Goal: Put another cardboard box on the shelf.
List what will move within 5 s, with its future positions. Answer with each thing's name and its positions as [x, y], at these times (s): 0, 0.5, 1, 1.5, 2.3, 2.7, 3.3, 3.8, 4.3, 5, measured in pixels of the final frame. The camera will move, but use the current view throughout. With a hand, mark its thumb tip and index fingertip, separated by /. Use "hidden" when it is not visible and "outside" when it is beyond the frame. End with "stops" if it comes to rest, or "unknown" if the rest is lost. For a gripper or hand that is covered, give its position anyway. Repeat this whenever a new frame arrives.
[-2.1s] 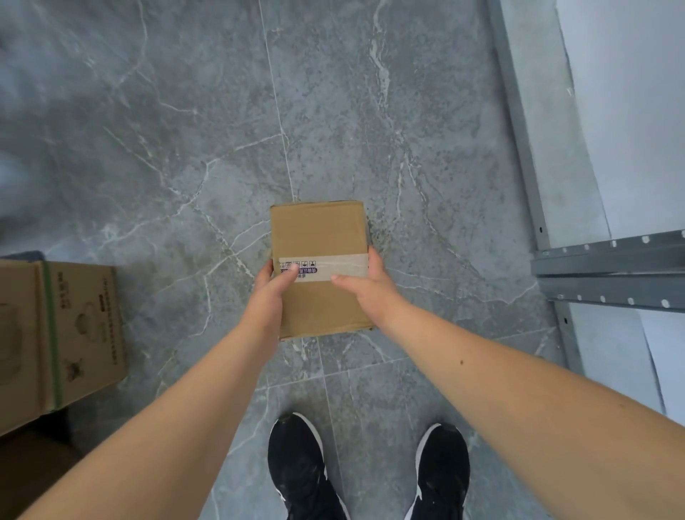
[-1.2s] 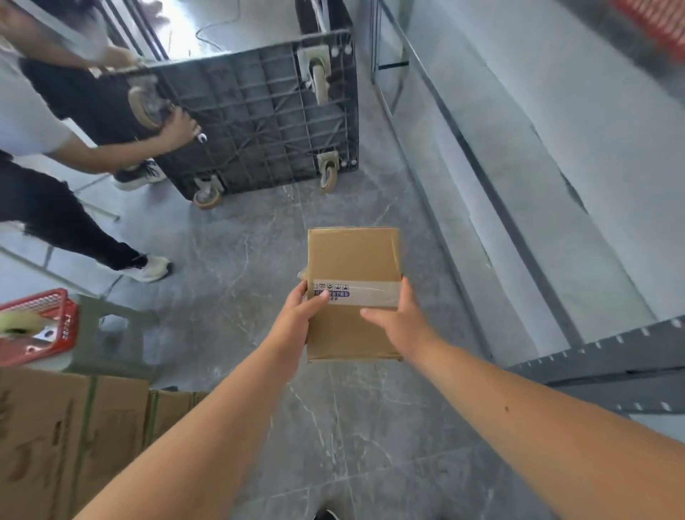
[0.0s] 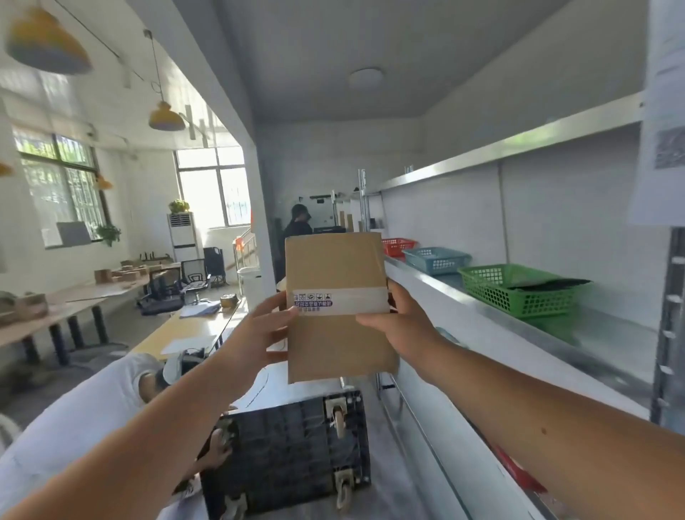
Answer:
brown cardboard box with shipping label and handwritten note: [339, 307] [315, 207] [323, 220] [341, 225] [333, 220] [332, 252] [329, 249] [341, 256] [322, 249] [315, 257]
left hand: [300, 311]/[304, 292] [247, 187]/[266, 196] [222, 183]/[268, 214] [280, 186]/[295, 209] [274, 223]/[289, 223] [268, 219]/[292, 220] [276, 231]/[285, 226] [272, 272]/[278, 253] [256, 255]/[237, 182] [242, 269]/[232, 221]
right hand: [354, 319]/[362, 286] [355, 212]/[367, 192] [389, 157]/[377, 196] [396, 163]/[375, 200] [391, 171]/[377, 206] [383, 181]/[373, 219] [366, 222]/[363, 228] [372, 250]/[365, 220] [351, 255]/[349, 215] [358, 277]/[360, 272]

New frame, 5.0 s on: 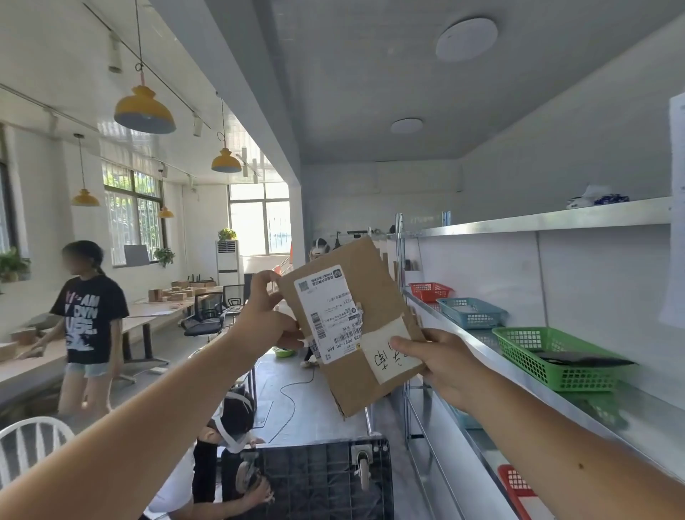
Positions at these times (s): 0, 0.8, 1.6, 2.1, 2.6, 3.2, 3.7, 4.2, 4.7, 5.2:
brown cardboard box with shipping label and handwritten note: [354, 326] [345, 319] [357, 320] [358, 323] [351, 318] [354, 320] [347, 322] [361, 327] [392, 336] [452, 352]
left hand: [291, 333]/[286, 291] [272, 321]/[295, 327] [299, 331]/[286, 292] [286, 305]/[312, 334] [307, 303]/[343, 323] [295, 298]/[311, 292] [278, 293]/[317, 305] [297, 295]/[330, 307] [331, 297]/[362, 311] [386, 309]/[426, 330]
right hand: [392, 348]/[393, 341] [377, 315]/[381, 307] [407, 302]/[409, 289] [390, 293]/[393, 281] [417, 274]/[386, 287] [407, 279]/[377, 305] [403, 278]/[374, 300] [417, 286]/[388, 314] [451, 297]/[419, 317] [523, 318]/[484, 335]

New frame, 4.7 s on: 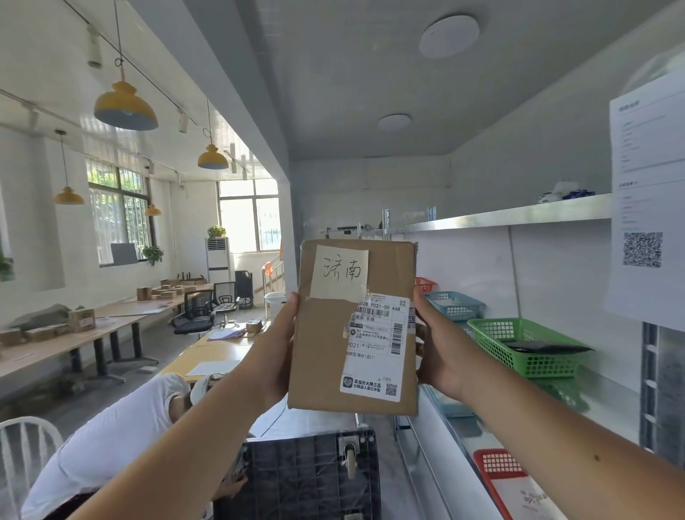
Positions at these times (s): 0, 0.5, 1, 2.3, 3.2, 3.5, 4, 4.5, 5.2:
brown cardboard box with shipping label and handwritten note: [354, 327] [410, 339] [464, 383] hidden hidden hidden hidden hidden hidden
left hand: [296, 291]/[330, 303] [348, 301]/[388, 321] [394, 324]/[442, 348] unknown
right hand: [407, 288]/[382, 309] [464, 306]/[438, 324] [524, 356]/[503, 372] unknown

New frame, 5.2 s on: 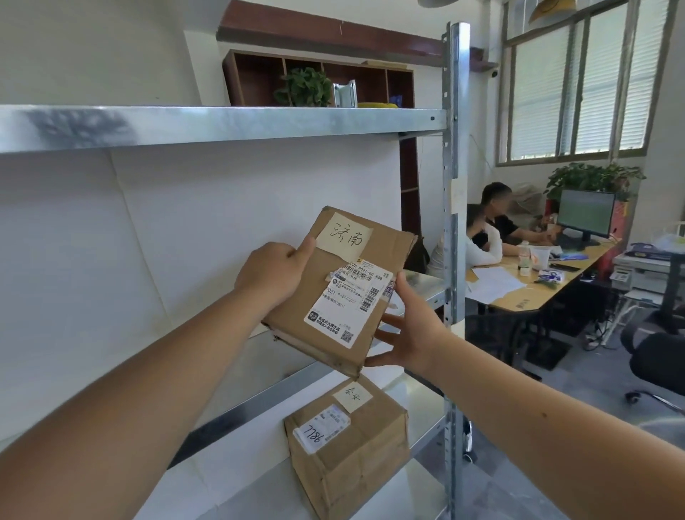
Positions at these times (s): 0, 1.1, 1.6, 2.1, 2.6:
brown cardboard box with shipping label and handwritten note: [339, 291] [324, 311] stops
left hand: [307, 235]/[295, 273] [350, 271]/[320, 254] [351, 284]/[321, 235] [317, 264]/[279, 225] [248, 342]/[191, 293]
right hand: [390, 271]/[375, 289] [326, 336]/[337, 325] [325, 322]/[331, 318] [336, 292]/[362, 267] [301, 342]/[321, 275]

